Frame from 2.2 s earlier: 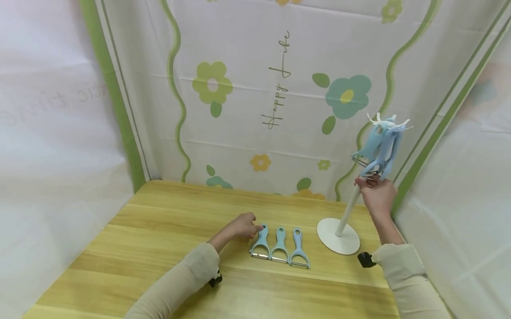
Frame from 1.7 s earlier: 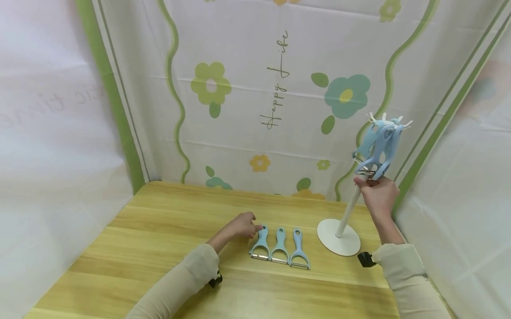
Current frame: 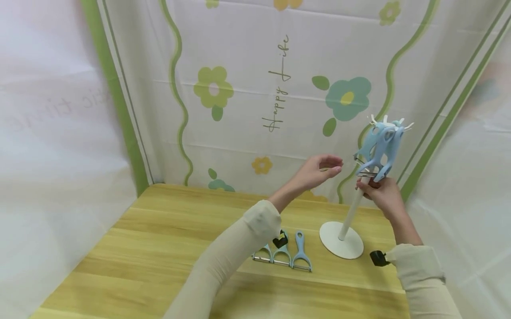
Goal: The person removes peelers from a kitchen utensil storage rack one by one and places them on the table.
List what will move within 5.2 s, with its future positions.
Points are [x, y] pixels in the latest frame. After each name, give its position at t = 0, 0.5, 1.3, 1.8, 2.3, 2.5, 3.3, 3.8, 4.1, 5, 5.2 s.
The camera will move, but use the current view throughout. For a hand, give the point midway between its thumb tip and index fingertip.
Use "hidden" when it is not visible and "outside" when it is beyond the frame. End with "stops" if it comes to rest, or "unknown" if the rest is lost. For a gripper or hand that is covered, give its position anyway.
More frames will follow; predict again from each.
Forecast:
light turquoise peeler: [367, 145] [367, 145] [368, 144] [361, 135] [333, 148] [323, 157] [309, 173] [292, 183] [281, 188] [264, 206] [262, 209]
left hand: [344, 166] [362, 145] [371, 145] [363, 140] [335, 152] [326, 159] [311, 175] [293, 184] [283, 188] [265, 204] [263, 208]

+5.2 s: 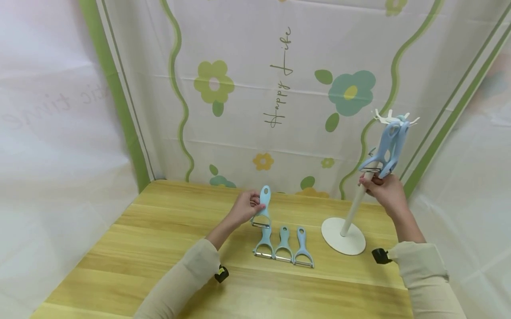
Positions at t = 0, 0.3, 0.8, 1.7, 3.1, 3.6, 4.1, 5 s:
light turquoise peeler: [263, 206] [258, 214] [250, 222] [246, 236] stops
left hand: [264, 205] [259, 211] [251, 219] [245, 236] [246, 221] [252, 218] [258, 215] [300, 198]

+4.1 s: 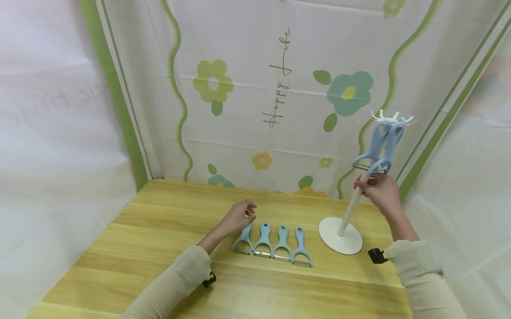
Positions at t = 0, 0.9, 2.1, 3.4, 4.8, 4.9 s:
periwinkle blue peeler: [373, 147] [373, 147] [372, 145] [359, 138] [305, 169] [302, 170]
left hand: [256, 214] [298, 197] [364, 150] [362, 145] [308, 174] [305, 175]

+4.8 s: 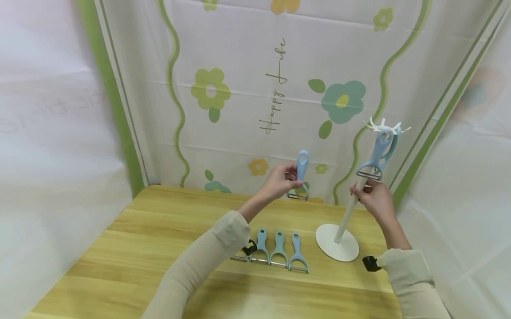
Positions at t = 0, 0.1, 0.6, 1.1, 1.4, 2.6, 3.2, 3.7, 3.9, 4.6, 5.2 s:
periwinkle blue peeler: [301, 175] [298, 176] [282, 186] [268, 196] [261, 200] [240, 215] [226, 225] [221, 233] [221, 234] [221, 238] [222, 241]
left hand: [304, 180] [301, 181] [284, 190] [270, 200] [263, 204] [241, 218] [227, 227] [221, 235] [220, 238] stops

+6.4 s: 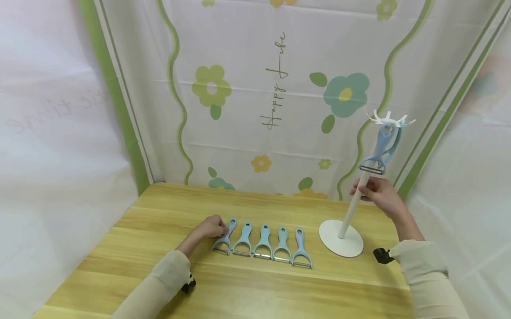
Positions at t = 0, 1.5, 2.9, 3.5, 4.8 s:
periwinkle blue peeler: [379, 150] [379, 150] [373, 147] [372, 147] [341, 150]
left hand: [225, 235] [280, 205] [373, 147] [374, 150] [344, 156]

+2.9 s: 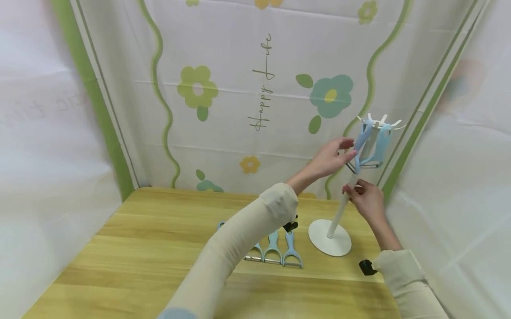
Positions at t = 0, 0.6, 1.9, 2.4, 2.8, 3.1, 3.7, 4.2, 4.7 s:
periwinkle blue peeler: [359, 147] [357, 147] [328, 151] [315, 159] [307, 164] [298, 167] [279, 173] [266, 180] [258, 186]
left hand: [358, 146] [359, 149] [331, 156] [320, 163] [311, 169] [303, 173] [283, 179] [269, 186] [260, 190]

